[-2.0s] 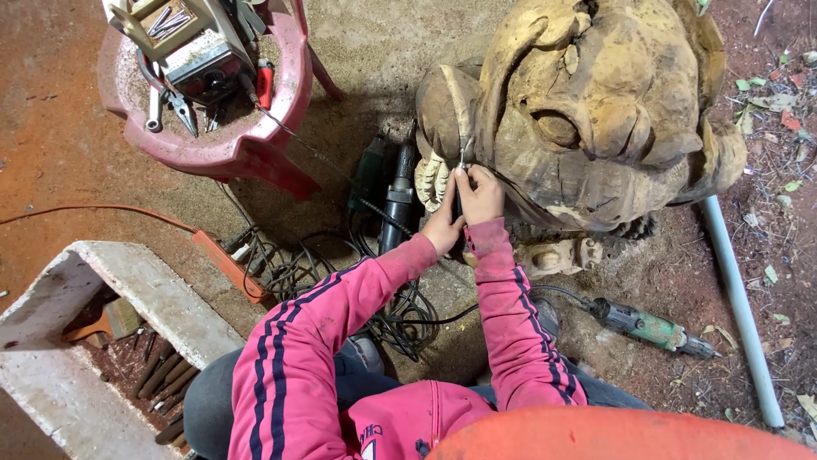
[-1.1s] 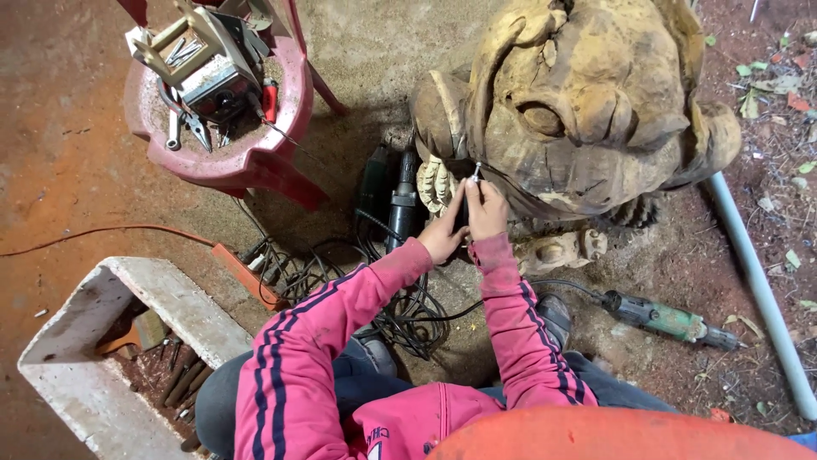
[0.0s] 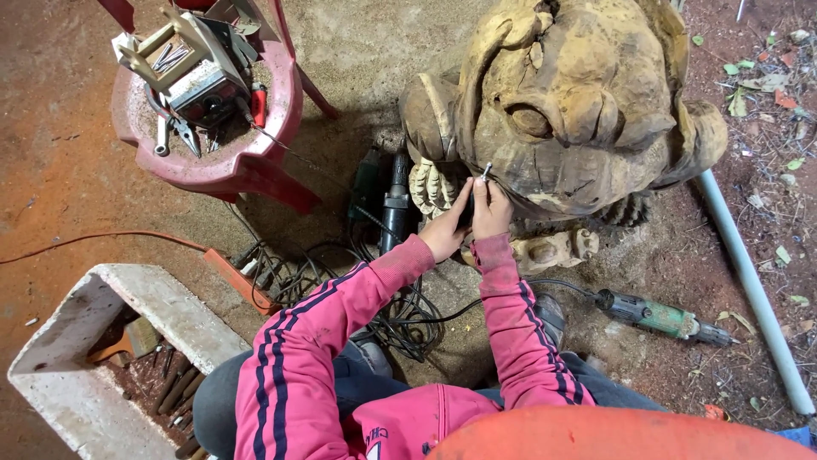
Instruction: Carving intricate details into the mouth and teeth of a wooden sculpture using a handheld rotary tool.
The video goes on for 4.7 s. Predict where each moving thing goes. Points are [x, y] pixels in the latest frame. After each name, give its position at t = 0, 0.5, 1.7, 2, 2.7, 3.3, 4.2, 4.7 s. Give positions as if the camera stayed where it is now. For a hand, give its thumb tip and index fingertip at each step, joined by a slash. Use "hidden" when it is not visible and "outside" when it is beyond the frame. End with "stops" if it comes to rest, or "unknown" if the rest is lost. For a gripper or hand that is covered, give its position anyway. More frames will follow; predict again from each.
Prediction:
small black rotary carving tool: [472, 199] [472, 197] [472, 200] [472, 203] [444, 219] [413, 248] [486, 199] [487, 198]
left hand: [471, 228]/[470, 178] [470, 227]/[472, 175] [469, 231]/[471, 179] [469, 232]/[470, 179] [451, 248]/[449, 202] [415, 267]/[418, 233] [478, 217]/[487, 186] [482, 215]/[488, 183]
right hand: [477, 181]/[470, 186] [480, 178]/[469, 182] [479, 182]/[466, 185] [477, 184]/[467, 188] [445, 201]/[437, 213] [420, 229]/[411, 244] [488, 185]/[479, 196] [490, 181]/[477, 193]

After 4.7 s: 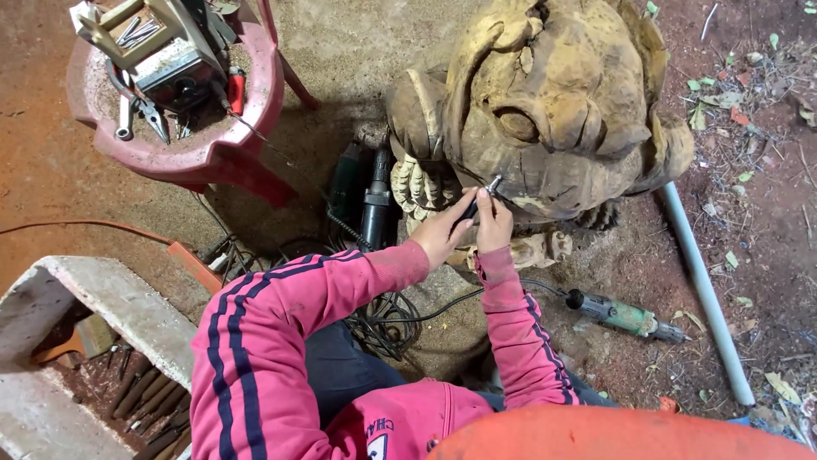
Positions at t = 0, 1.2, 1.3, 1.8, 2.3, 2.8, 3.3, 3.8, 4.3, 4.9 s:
small black rotary carving tool: [475, 204] [482, 208] [480, 210] [474, 207] [476, 203] [481, 183] [476, 178] stops
left hand: [470, 222]/[476, 189] [480, 226]/[484, 191] [481, 229]/[485, 193] [476, 227]/[479, 190] [476, 222]/[482, 187] [476, 196]/[487, 167] [474, 191]/[483, 162] stops
right hand: [479, 188]/[465, 198] [486, 190]/[469, 193] [484, 194]/[468, 194] [477, 193]/[463, 193] [479, 186]/[462, 197] [495, 165]/[476, 176] [492, 161]/[466, 167] stops

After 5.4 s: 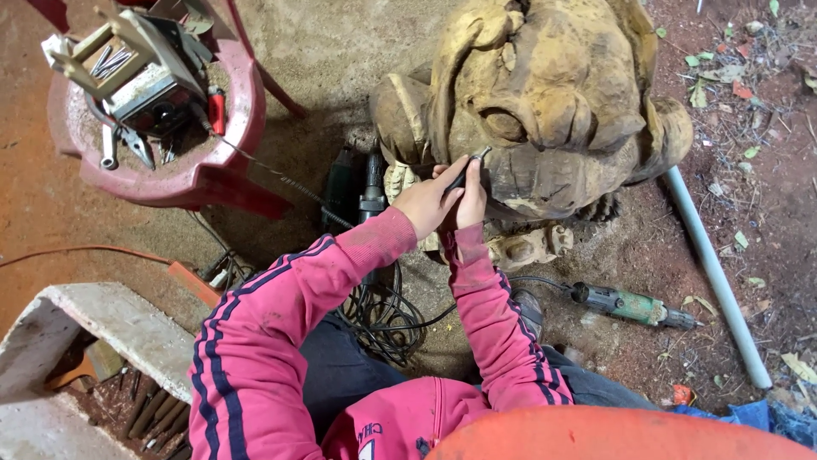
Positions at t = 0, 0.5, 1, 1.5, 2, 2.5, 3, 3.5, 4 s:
small black rotary carving tool: [462, 175] [419, 211] [400, 234] [387, 230] [385, 230] [387, 228] [394, 233] [395, 237] [450, 207]
left hand: [461, 192]/[467, 160] [421, 223]/[428, 191] [401, 246]/[404, 218] [393, 246]/[396, 218] [391, 242]/[394, 217] [389, 240]/[391, 217] [390, 242]/[393, 218] [388, 249]/[389, 217] [442, 224]/[438, 193]
right hand: [478, 160]/[450, 166] [428, 195]/[419, 209] [401, 217]/[396, 231] [391, 211]/[383, 229] [392, 212]/[386, 236] [395, 215]/[390, 234] [392, 217]/[398, 229] [391, 220]/[396, 233] [456, 192]/[464, 212]

